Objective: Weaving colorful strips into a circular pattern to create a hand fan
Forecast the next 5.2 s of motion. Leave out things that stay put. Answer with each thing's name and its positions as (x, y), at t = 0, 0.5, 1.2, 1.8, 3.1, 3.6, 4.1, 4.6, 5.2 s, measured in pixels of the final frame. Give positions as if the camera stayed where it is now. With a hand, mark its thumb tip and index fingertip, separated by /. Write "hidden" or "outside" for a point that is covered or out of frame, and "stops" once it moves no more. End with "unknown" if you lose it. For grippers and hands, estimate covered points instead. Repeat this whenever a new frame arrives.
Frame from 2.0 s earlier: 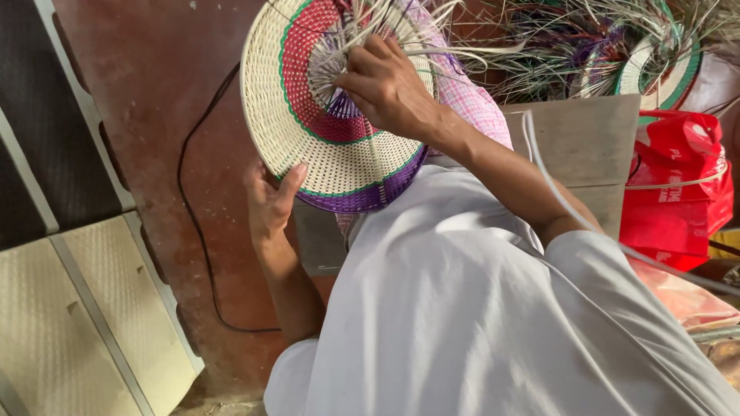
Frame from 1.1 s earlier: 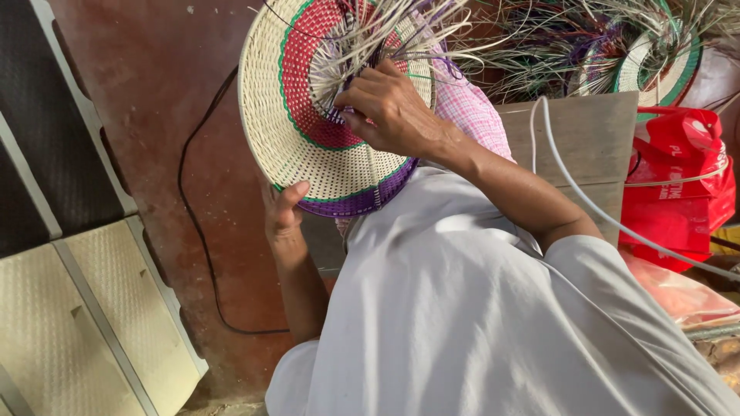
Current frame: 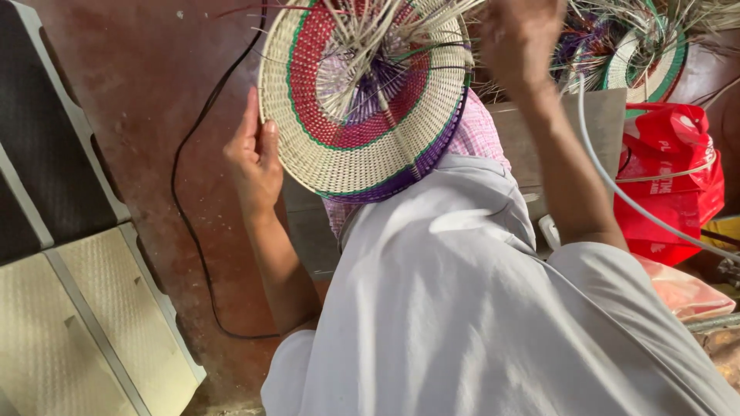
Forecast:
round woven fan with cream, red and purple bands: (362, 76) (340, 79) (320, 101) (320, 101) (316, 101) (319, 104) (313, 106) (318, 107) (321, 102)
left hand: (272, 123)/(251, 93) (247, 94)/(226, 59) (274, 120)/(272, 113) (266, 123)/(266, 106) (258, 124)/(261, 106) (272, 129)/(268, 107) (258, 127)/(263, 139) (263, 130)/(269, 114) (271, 132)/(277, 119)
right hand: (497, 13)/(491, 8) (498, 10)/outside (310, 108)/(319, 109) (325, 125)/(324, 128) (563, 23)/(559, 25) (325, 120)/(326, 112) (320, 120)/(327, 122) (453, 44)/(443, 52) (343, 117)/(342, 110)

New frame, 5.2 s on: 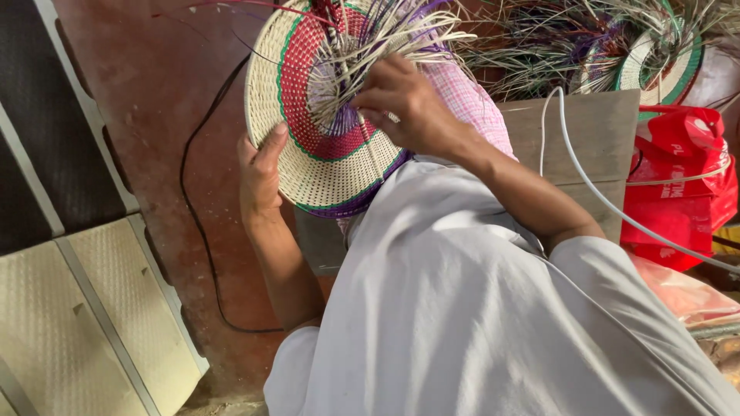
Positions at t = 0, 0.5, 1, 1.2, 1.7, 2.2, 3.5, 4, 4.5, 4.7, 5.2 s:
left hand: (285, 124)/(290, 112) (286, 127)/(294, 118) (280, 122)/(289, 135) (268, 126)/(276, 149) (269, 125)/(282, 133) (286, 128)/(276, 162) (286, 133)/(298, 130) (286, 132)/(298, 136) (293, 135)/(286, 166) (295, 136)/(301, 128) (293, 138)/(303, 143)
right hand: (356, 111)/(356, 104) (323, 115)/(334, 109) (334, 124)/(335, 123) (352, 111)/(353, 112) (489, 56)/(487, 58) (397, 110)/(404, 109) (479, 49)/(471, 48) (547, 40)/(542, 44) (373, 101)/(369, 98) (330, 112)/(332, 98) (347, 105)/(350, 109)

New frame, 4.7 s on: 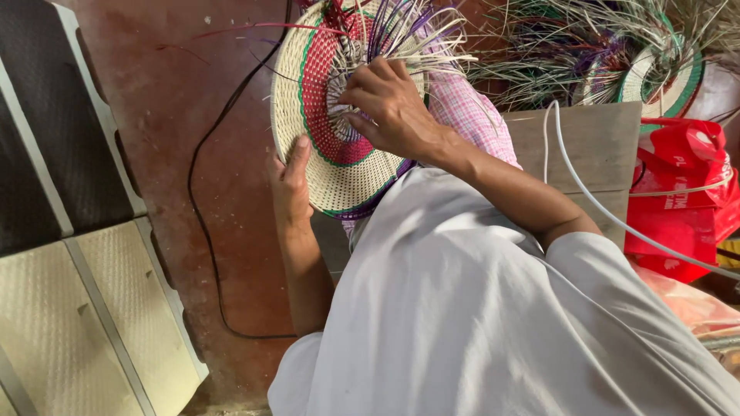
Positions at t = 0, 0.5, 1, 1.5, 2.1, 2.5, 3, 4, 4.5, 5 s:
left hand: (306, 138)/(312, 131) (304, 140)/(313, 146) (298, 137)/(307, 149) (300, 141)/(309, 133) (301, 144)/(299, 170) (300, 146)/(303, 164) (300, 147)/(306, 136) (294, 139)/(284, 155) (296, 131)/(289, 114) (303, 147)/(302, 163)
right hand: (341, 116)/(342, 103) (356, 110)/(359, 113) (473, 62)/(461, 67) (511, 82)/(509, 87) (373, 107)/(372, 105) (336, 120)/(337, 107) (345, 115)/(347, 117) (465, 74)/(472, 66) (374, 102)/(368, 95) (396, 64)/(387, 53)

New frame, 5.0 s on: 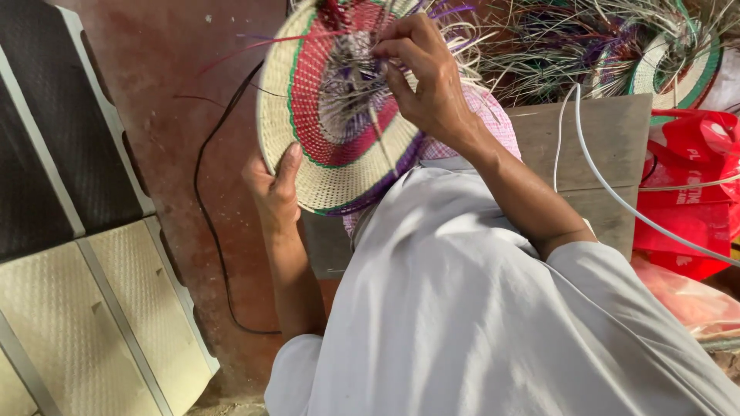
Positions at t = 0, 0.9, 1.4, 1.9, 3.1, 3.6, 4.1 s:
round woven fan with cream, red and purple bands: (345, 95) (373, 89) (350, 81) (351, 77) (353, 62) (347, 46) (343, 100)
left hand: (296, 147)/(297, 163) (356, 176)/(351, 191) (319, 149)/(315, 141) (318, 138)/(313, 125) (314, 116)/(313, 112) (232, 98)/(199, 78) (336, 38)/(331, 22)
right hand: (388, 61)/(378, 51) (439, 96)/(433, 91) (436, 87)/(427, 84) (443, 92)/(438, 86) (458, 97)/(432, 76) (445, 9)/(464, 22) unknown

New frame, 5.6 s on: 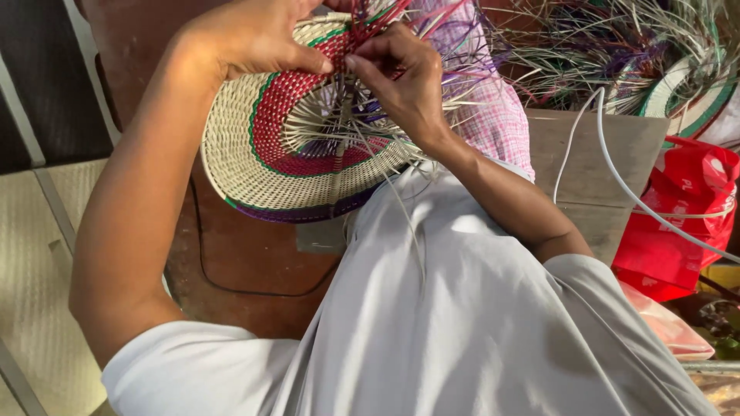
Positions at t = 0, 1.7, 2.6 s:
round woven fan with cream, red and purple bands: (321, 118) (328, 112) (331, 105)
left hand: (326, 71)/(358, 12) (329, 61)/(355, 7) (348, 20)/(364, 21)

